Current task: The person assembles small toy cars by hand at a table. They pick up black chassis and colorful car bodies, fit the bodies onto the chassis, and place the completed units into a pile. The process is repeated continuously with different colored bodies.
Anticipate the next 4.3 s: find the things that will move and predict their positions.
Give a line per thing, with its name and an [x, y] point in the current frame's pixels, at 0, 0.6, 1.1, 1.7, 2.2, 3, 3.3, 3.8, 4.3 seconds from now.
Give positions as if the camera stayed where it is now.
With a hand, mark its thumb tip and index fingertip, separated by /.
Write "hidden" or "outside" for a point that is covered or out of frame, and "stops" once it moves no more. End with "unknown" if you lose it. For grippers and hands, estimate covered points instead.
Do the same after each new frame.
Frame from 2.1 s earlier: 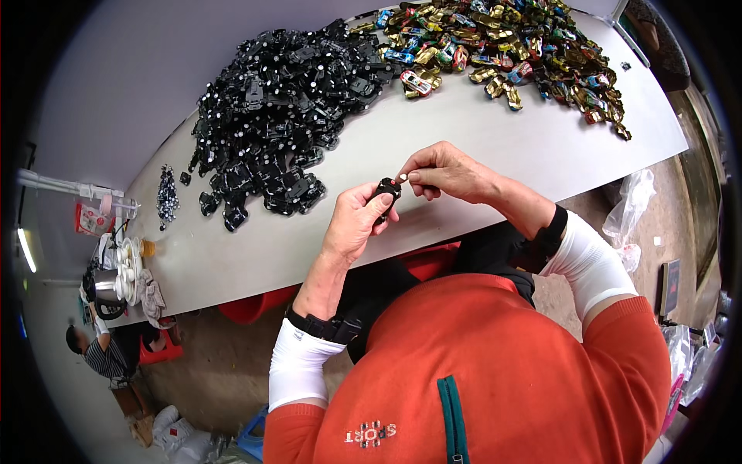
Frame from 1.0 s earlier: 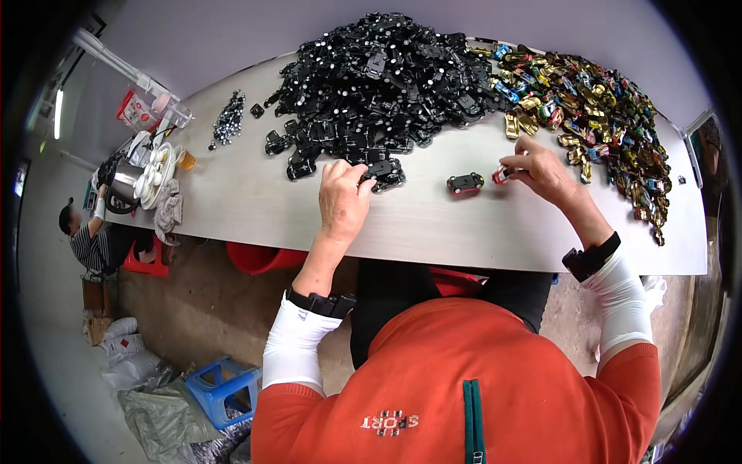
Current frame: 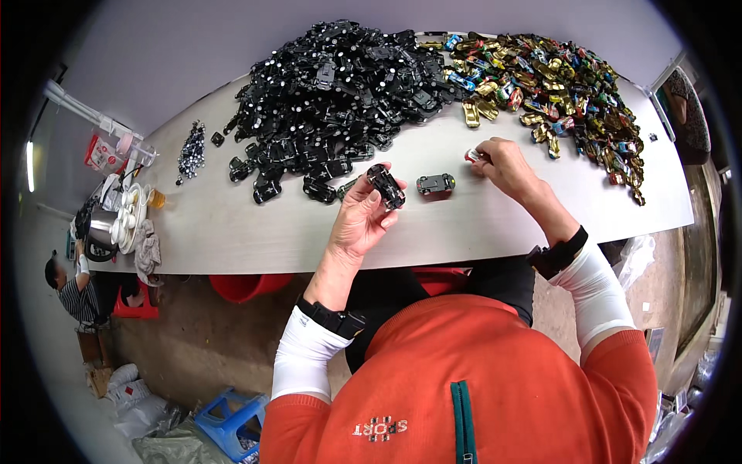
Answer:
black toy car chassis: [386, 187] [411, 193] [389, 184] [404, 190] [415, 187] [437, 198] [416, 177] [422, 178] [431, 173]
red and white toy car body: [474, 157] [436, 199] [442, 172] [429, 180] [426, 192] [445, 196] [423, 185] hidden hidden
left hand: [377, 190]/[385, 164] [396, 187]/[409, 183] [378, 189]/[380, 167] [399, 196]/[400, 172] [417, 202]/[416, 173] [431, 176]/[430, 182] [404, 167]/[411, 171] [409, 169]/[408, 170] [421, 163]/[419, 165]
right hand: [476, 166]/[481, 160] [438, 190]/[426, 192] [442, 175]/[437, 160] [427, 193]/[431, 174] [425, 206]/[427, 185] [439, 194]/[434, 188] [454, 171]/[447, 166] [447, 199]/[443, 196] [445, 195]/[443, 200]

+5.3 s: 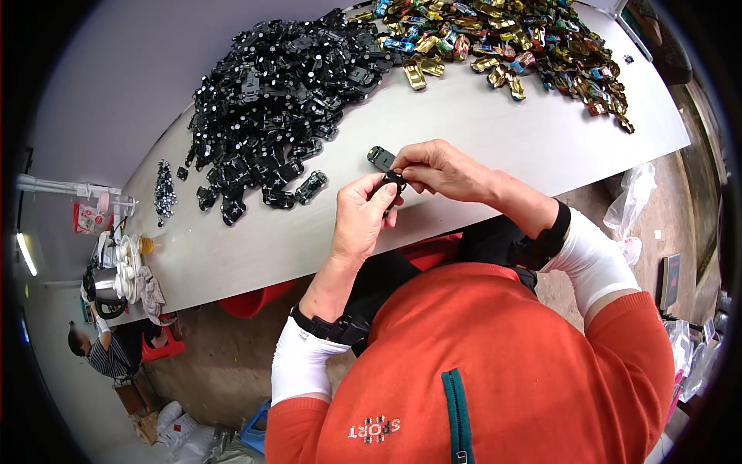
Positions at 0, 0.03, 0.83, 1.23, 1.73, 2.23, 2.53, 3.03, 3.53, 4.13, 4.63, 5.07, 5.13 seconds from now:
black toy car chassis: [390, 189] [388, 188] [350, 170] [358, 158] stops
red and white toy car body: hidden hidden [352, 178] [356, 160] stops
black toy car chassis: [311, 187] [311, 187] [311, 187] [311, 187] [316, 182] [326, 178] [382, 177] [368, 204] [347, 170] [355, 172] [350, 172] [356, 178] [360, 179]
green and white toy car body: [415, 77] [415, 77] [415, 77] [413, 79] [423, 111] [440, 110] [440, 109] [436, 110] [380, 140] [367, 157] [340, 167] [338, 177] [341, 179]
left hand: [394, 184]/[400, 183] [392, 184]/[398, 183] [363, 178]/[342, 161] [370, 194]/[352, 170] [322, 189]/[313, 177] [338, 182]/[329, 163] [389, 182]/[384, 163] [362, 206]/[376, 182] [340, 174]/[342, 150] [359, 180]/[351, 152] [358, 186]/[349, 151] stops
right hand: [406, 173]/[401, 178] [407, 174]/[400, 179] [401, 164]/[409, 142] [418, 96]/[426, 82] [435, 98]/[439, 106] [443, 94]/[445, 95] [391, 168]/[392, 170] [444, 111]/[431, 97] [388, 151]/[380, 137] [385, 176]/[382, 155] [370, 189]/[354, 155] [370, 197]/[351, 173] [371, 197]/[354, 174]

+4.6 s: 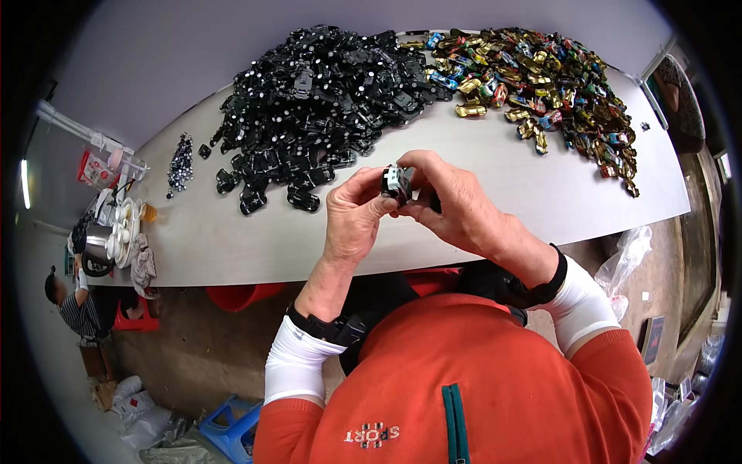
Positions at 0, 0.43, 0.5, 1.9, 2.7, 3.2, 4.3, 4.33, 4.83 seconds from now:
black toy car chassis: [394, 188] [400, 195] [403, 197] [390, 196] [392, 181] [369, 175] [341, 180] [340, 181] [371, 194]
small metal pin tool: hidden hidden hidden [414, 206] [404, 200] [398, 197] hidden hidden [418, 195]
left hand: [397, 202]/[394, 169] [397, 204]/[396, 174] [400, 203]/[398, 173] [389, 191]/[389, 187] [392, 170]/[389, 167] [365, 160]/[367, 168] [344, 164]/[333, 177] [343, 164]/[332, 177] [371, 185]/[377, 180]
right hand: [407, 208]/[402, 173] [406, 216]/[397, 189] [407, 215]/[399, 190] [419, 207]/[422, 200] [413, 196]/[409, 194] [407, 200]/[395, 197] [388, 215]/[368, 192] [386, 216]/[366, 194] [430, 196]/[422, 199]

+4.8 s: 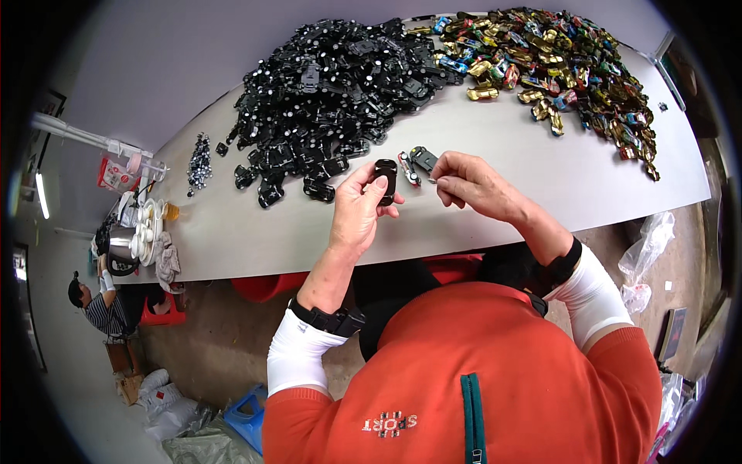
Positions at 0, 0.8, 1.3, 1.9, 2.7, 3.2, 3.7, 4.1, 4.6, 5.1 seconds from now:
assembled toy car with black underside: [425, 160] [425, 160] [425, 160] [440, 174] hidden hidden hidden hidden hidden hidden
red and white toy car body: [406, 169] [406, 169] [406, 169] [407, 193] hidden hidden hidden hidden hidden hidden
black toy car chassis: [384, 182] [403, 201] [406, 202] [398, 165] hidden hidden hidden hidden hidden hidden
black toy car chassis: [319, 190] [319, 190] [319, 190] [319, 190] [319, 190] [319, 190] [319, 190] [324, 191] [437, 191] [455, 194]
blue toy car body: [555, 122] [555, 122] [555, 122] [555, 122] [555, 122] [551, 121] [530, 143] [541, 136] stops
small metal pin tool: [431, 181] [419, 194] hidden hidden hidden hidden hidden hidden hidden hidden
left hand: [384, 173]/[389, 168] [404, 201]/[413, 193] [406, 202]/[413, 197] [416, 167]/[413, 168] [440, 291]/[442, 279] [355, 259]/[353, 244] [326, 202]/[300, 185] [337, 196]/[315, 172] [442, 210]/[422, 170] [432, 190]/[444, 173]
right hand: [443, 182]/[435, 185] [426, 194]/[422, 197] [428, 191]/[427, 193] [440, 193]/[454, 174] [503, 268]/[502, 259] [547, 130]/[553, 127] [544, 141]/[546, 151] [550, 140]/[554, 121] [441, 194]/[442, 201] [480, 173]/[479, 170]

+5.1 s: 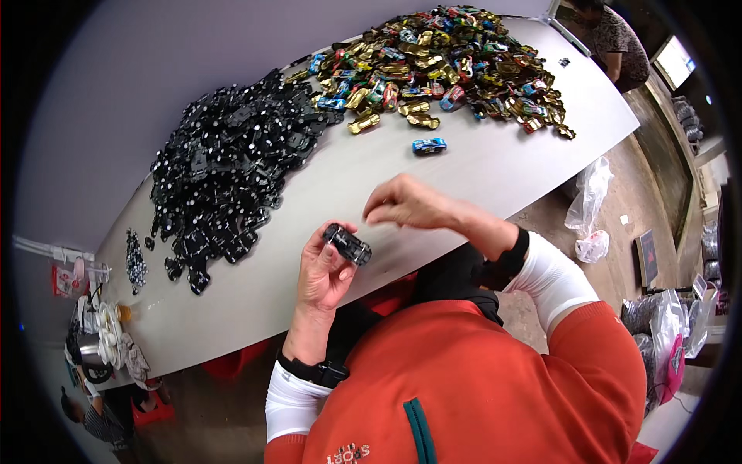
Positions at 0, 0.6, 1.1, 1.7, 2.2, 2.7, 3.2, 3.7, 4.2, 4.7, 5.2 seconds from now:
black toy car chassis: [347, 244] [323, 236] [323, 244] [321, 263] [297, 255] [304, 253] [302, 252] [304, 247] [315, 261] [329, 269] [336, 264]
blue toy car body: [429, 146] [363, 213] [347, 229] [314, 256] hidden hidden hidden hidden hidden [335, 260] [342, 256]
small metal pin tool: hidden hidden hidden hidden hidden [335, 248] [330, 248] [337, 245] [343, 242] [350, 246] [356, 249]
left hand: [328, 243]/[339, 221] [315, 237]/[319, 213] [324, 243]/[320, 216] [336, 264]/[323, 236] [292, 242]/[295, 236] [298, 242]/[304, 238] [303, 241]/[303, 239] [305, 232]/[303, 231] [315, 258]/[323, 250] [328, 261]/[337, 257] [332, 255]/[343, 257]
right hand: [376, 208]/[375, 204] [371, 211]/[368, 195] [354, 235]/[355, 214] [349, 261]/[329, 248] [322, 231]/[327, 218] [338, 251]/[338, 251] [335, 248]/[337, 247] [325, 241]/[332, 237] [344, 243]/[340, 244] [347, 262]/[347, 262] [358, 256]/[352, 257]

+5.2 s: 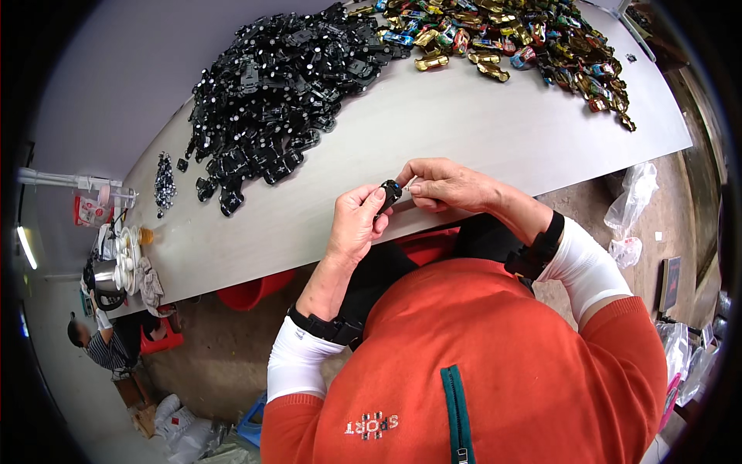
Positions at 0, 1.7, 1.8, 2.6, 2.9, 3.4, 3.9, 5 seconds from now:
black toy car chassis: [386, 195] [320, 143] [319, 143] hidden hidden hidden hidden hidden
blue toy car body: [394, 187] [304, 144] [303, 144] [405, 276] hidden hidden hidden hidden
black toy car chassis: [282, 167] [282, 167] [282, 167] [282, 167] [282, 167] [282, 168] [315, 178] [383, 229]
yellow and red toy car body: [431, 61] [431, 61] [431, 61] [431, 61] [432, 61] [425, 99] [435, 119] [435, 119]
left hand: [382, 187]/[391, 192] [303, 150]/[299, 143] [302, 151]/[299, 144] [401, 280]/[400, 277] [423, 246]/[420, 225] [282, 189]/[269, 176] [321, 186]/[310, 171] [378, 231]/[394, 211]
right hand: [411, 190]/[403, 192] [334, 141]/[341, 144] [334, 141]/[341, 144] [448, 123]/[451, 123] [449, 73]/[450, 65] [433, 101]/[439, 103] [458, 112]/[459, 111] [401, 200]/[389, 189]

